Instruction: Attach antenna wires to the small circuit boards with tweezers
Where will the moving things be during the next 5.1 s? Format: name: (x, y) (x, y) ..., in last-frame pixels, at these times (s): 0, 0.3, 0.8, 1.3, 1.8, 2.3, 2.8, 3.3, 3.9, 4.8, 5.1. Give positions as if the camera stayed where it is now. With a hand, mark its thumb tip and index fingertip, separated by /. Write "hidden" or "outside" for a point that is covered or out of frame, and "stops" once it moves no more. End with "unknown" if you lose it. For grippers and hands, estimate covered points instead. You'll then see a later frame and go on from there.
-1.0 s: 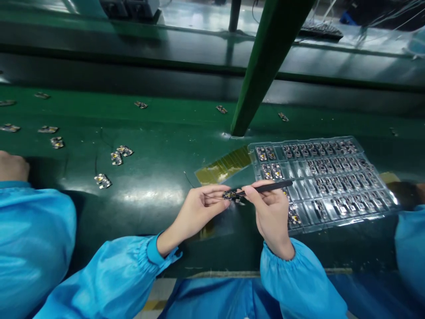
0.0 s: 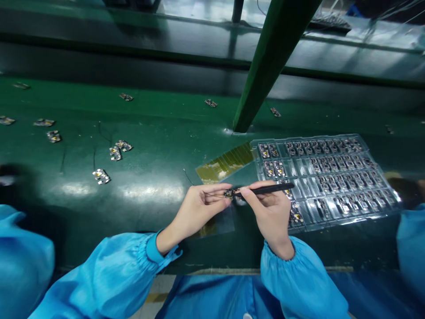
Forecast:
black tweezers: (267, 189) (268, 191) (260, 212) (257, 200) (368, 153) (336, 143) (312, 180) (319, 163) (294, 141) stops
small circuit board with antenna wire: (231, 193) (231, 193) (233, 193) (245, 202) (396, 72) stops
left hand: (232, 202)/(233, 187) (232, 203)/(232, 188) (229, 194)/(230, 187) (230, 195)/(226, 192) (238, 228)/(240, 185) (237, 226)/(246, 215) (235, 218)/(242, 214) stops
right hand: (242, 189)/(249, 189) (241, 190)/(248, 190) (236, 201)/(237, 201) (248, 196)/(243, 194) (324, 149)/(319, 150) (323, 145)/(317, 148) (305, 184)/(301, 178) (313, 167)/(313, 162) (288, 145)/(290, 145) (292, 148)/(288, 140) (290, 149)/(290, 139)

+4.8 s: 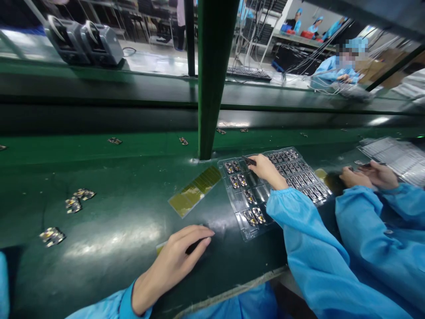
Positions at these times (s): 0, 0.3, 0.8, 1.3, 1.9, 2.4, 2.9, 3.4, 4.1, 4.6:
black tweezers: (250, 160) (251, 160) (249, 160) (252, 161) (253, 162) (252, 161) (252, 163) (257, 177) (266, 176) (265, 179)
right hand: (250, 166)/(247, 160) (249, 167)/(248, 159) (252, 166)/(247, 161) (251, 169)/(248, 162) (253, 164)/(255, 158) (248, 169)/(247, 160) (251, 168)/(247, 162) (252, 179)/(257, 184) (260, 179)/(268, 177) (261, 182)/(267, 180)

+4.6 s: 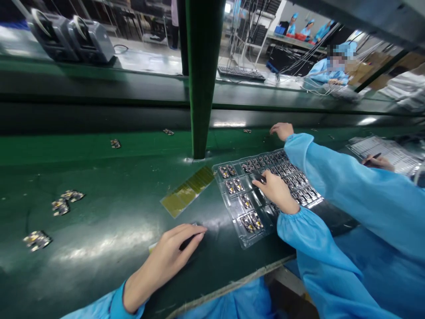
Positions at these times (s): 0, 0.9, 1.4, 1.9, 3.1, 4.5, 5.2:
black tweezers: (259, 177) (275, 176) (243, 237) (245, 187) (209, 247) (198, 223) (199, 223)
small circuit board with antenna wire: hidden hidden (205, 246) (196, 231) hidden (185, 277) (190, 277)
small circuit board with antenna wire: hidden hidden (228, 251) (221, 220) stops
left hand: (201, 237)/(207, 232) (198, 234)/(204, 224) (192, 223)/(198, 218) (201, 235)/(203, 224) (193, 220)/(198, 215) (182, 271)/(192, 272) (188, 270)/(196, 273)
right hand: (255, 181)/(261, 179) (264, 178)/(275, 193) (235, 242)/(243, 248) (236, 192)/(235, 189) (197, 255)/(195, 251) (186, 230)/(186, 230) (185, 231)/(186, 230)

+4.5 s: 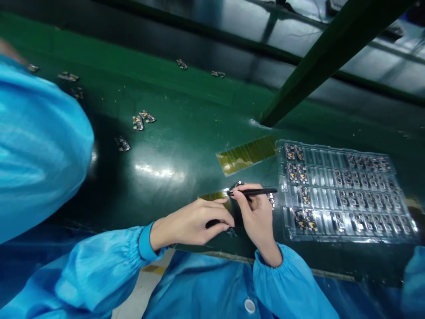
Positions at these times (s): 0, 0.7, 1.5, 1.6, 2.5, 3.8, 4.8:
black tweezers: (252, 191) (253, 191) (257, 189) (257, 188) (312, 200) (295, 193) (295, 207)
small circuit board with antenna wire: (231, 232) (234, 234) (235, 232) (234, 232) (252, 190) (245, 190) (236, 188)
left hand: (229, 226)/(237, 231) (233, 226)/(240, 234) (232, 225)/(237, 230) (231, 226)/(237, 231) (259, 196)/(260, 190) (256, 198)/(258, 188) (255, 192)/(254, 188)
right hand: (237, 191)/(237, 191) (237, 192)/(236, 191) (240, 187)/(243, 187) (240, 187)/(243, 187) (291, 193)/(292, 192) (275, 187)/(277, 188) (268, 196)/(274, 193)

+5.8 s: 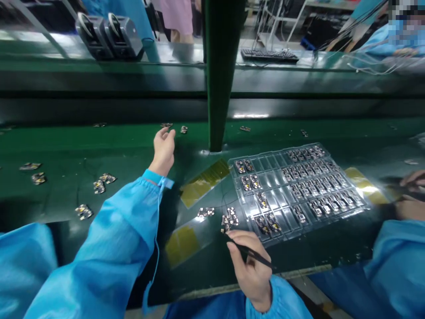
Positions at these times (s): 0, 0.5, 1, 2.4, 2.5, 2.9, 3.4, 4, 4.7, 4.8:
black tweezers: (250, 252) (263, 245) (271, 245) (213, 216) (213, 217) (214, 218) (215, 218) (213, 217) (213, 214) (212, 213)
small circuit board with antenna wire: (226, 224) (227, 225) (228, 222) (199, 205) (199, 205) (201, 209) (180, 241) (197, 278) (200, 274) (200, 273)
left hand: (178, 128)/(175, 124) (224, 219)/(227, 205) (228, 231)/(229, 213) (200, 199)/(204, 189) (199, 199)/(204, 188) (201, 203)/(208, 192) (187, 230)/(190, 214) (204, 277)/(214, 273) (206, 275)/(216, 273) (206, 274)/(215, 271)
right hand: (233, 242)/(233, 241) (247, 238)/(250, 236) (252, 235)/(255, 236) (199, 223)/(199, 221) (198, 224)/(198, 222) (199, 225)/(199, 224) (198, 226)/(199, 224) (198, 226)/(199, 225) (197, 221)/(201, 219) (196, 221)/(202, 218)

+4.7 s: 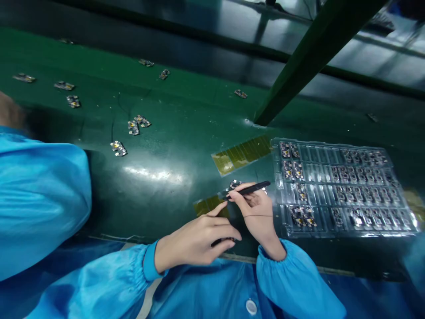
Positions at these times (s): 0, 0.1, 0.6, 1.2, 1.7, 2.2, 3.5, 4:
black tweezers: (250, 190) (250, 188) (328, 194) (294, 197) (288, 195) (289, 198) (275, 202) (352, 130)
small circuit board with antenna wire: (230, 241) (229, 241) (262, 215) (276, 177) (272, 178) (270, 178) (305, 193) (397, 82)
left hand: (234, 243)/(242, 243) (234, 242)/(242, 242) (240, 201)/(237, 194) (256, 189)/(246, 176) (257, 191)/(246, 180) (257, 191)/(246, 179) (248, 193)/(244, 163) (248, 201)/(258, 192)
right hand: (231, 191)/(235, 191) (232, 191)/(236, 190) (304, 181)/(304, 183) (275, 187)/(277, 189) (265, 185)/(268, 187) (264, 186)/(268, 188) (261, 197)/(258, 194) (328, 127)/(334, 126)

